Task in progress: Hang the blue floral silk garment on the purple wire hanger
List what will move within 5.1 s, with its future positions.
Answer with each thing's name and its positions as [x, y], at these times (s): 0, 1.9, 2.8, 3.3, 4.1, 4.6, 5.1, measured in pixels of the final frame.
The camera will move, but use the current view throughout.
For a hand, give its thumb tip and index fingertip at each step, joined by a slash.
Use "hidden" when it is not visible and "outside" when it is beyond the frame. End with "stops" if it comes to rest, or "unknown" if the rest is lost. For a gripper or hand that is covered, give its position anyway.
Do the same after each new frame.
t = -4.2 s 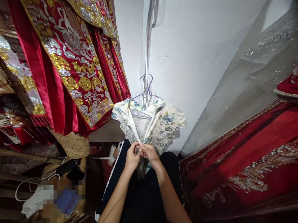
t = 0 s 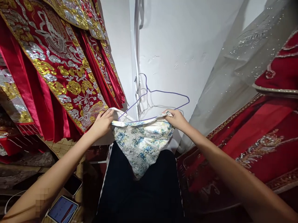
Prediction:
blue floral silk garment: [141, 142] [161, 147] [93, 163] [131, 125] [127, 133] [137, 132] [136, 131]
purple wire hanger: [150, 99] [157, 100] [97, 115] [135, 83] [134, 97] stops
left hand: [110, 125]/[115, 124] [143, 103]/[140, 106] [115, 108]/[115, 100] unknown
right hand: [165, 117]/[161, 116] [167, 144]/[159, 142] [132, 124]/[133, 103] [155, 98]/[162, 91] [134, 150]/[139, 161] [138, 152]/[141, 163] [142, 146]/[144, 155]

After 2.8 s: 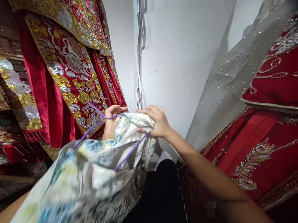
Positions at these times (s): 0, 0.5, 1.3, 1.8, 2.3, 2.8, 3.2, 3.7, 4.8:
blue floral silk garment: [100, 170] [134, 133] [129, 141] [139, 139] [138, 139] [137, 137] [137, 137] [136, 136] [142, 141]
purple wire hanger: [106, 123] [139, 94] [139, 109] stops
right hand: [136, 131]/[137, 112] [156, 107]/[162, 101] [136, 158]/[142, 170] [141, 160]/[143, 172] [144, 154]/[146, 163] [141, 162]/[143, 164] [140, 163]/[141, 163] [141, 151]/[141, 152] [148, 108]/[147, 108]

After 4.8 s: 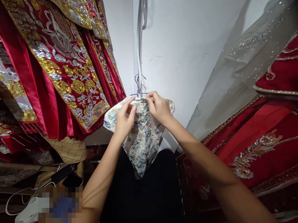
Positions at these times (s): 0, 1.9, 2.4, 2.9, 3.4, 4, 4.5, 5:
blue floral silk garment: [141, 133] [140, 135] [145, 133] [140, 162] [148, 155] [145, 143] [136, 142] [140, 136]
left hand: [138, 110]/[138, 102] [110, 132]/[109, 133] [130, 142]/[130, 148] [134, 142]/[137, 144] [144, 144]/[146, 134] [126, 150]/[117, 155] [119, 134]/[110, 141] [121, 114]/[122, 112]
right hand: [148, 99]/[147, 99] [143, 132]/[142, 133] [150, 134]/[150, 135] [143, 142]/[140, 141] [142, 127]/[138, 134] [157, 116]/[155, 113] [150, 114]/[150, 118] [150, 115]/[154, 119]

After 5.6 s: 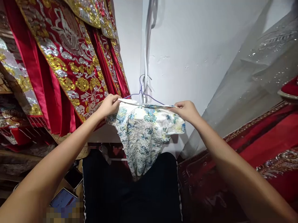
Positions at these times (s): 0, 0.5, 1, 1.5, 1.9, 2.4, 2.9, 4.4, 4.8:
blue floral silk garment: [143, 133] [146, 133] [144, 131] [142, 134] [149, 127] [94, 171] [135, 129] [145, 132] [143, 133]
purple wire hanger: [142, 95] [142, 95] [142, 95] [142, 95] [133, 89] [118, 113] [151, 92] [149, 100] [149, 100]
left hand: [121, 101]/[123, 100] [118, 101]/[122, 99] [122, 100]/[127, 100] [125, 101]/[121, 108] [129, 101]/[124, 102] [132, 94]/[144, 105] unknown
right hand: [169, 109]/[176, 113] [170, 104]/[164, 108] [157, 112]/[155, 111] [162, 114]/[158, 111] [184, 87]/[167, 85] [133, 136]/[137, 112] [161, 115]/[169, 101] [154, 145]/[156, 156] [152, 145]/[152, 156]

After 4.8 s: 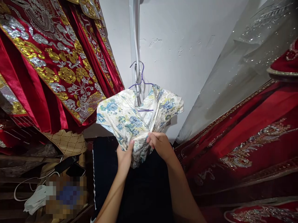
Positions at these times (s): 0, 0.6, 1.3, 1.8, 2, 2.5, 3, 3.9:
blue floral silk garment: [139, 123] [139, 121] [143, 122] [140, 123] [135, 117] [146, 118] [136, 148] [135, 136]
left hand: [132, 140]/[127, 136] [142, 139]/[142, 138] [145, 119]/[143, 115] [120, 83]/[122, 87] [92, 95]/[95, 100] [120, 122]/[121, 121] [126, 124]/[128, 128] [117, 143]/[118, 143]
right hand: [148, 133]/[148, 144] [142, 139]/[141, 147] [148, 95]/[146, 102] [146, 113]/[144, 119] [149, 126]/[147, 132] [147, 140]/[148, 149] [137, 137]/[137, 138] [145, 99]/[143, 96]

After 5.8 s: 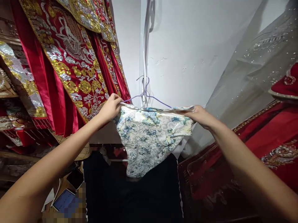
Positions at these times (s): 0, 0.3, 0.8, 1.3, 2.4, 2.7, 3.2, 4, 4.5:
blue floral silk garment: [149, 136] [150, 132] [151, 133] [152, 128] [94, 169] [134, 131] [137, 130] [142, 136] [133, 132]
purple wire hanger: [145, 98] [145, 98] [145, 98] [152, 89] [117, 116] [137, 90] [137, 89] [142, 99] [142, 99]
left hand: [121, 105]/[123, 104] [118, 103]/[117, 106] [129, 106]/[125, 112] [143, 91]/[143, 93] [136, 97]/[143, 96] [111, 121]/[124, 121] [131, 139]/[127, 129] [137, 146]/[132, 136] [134, 151]/[129, 140]

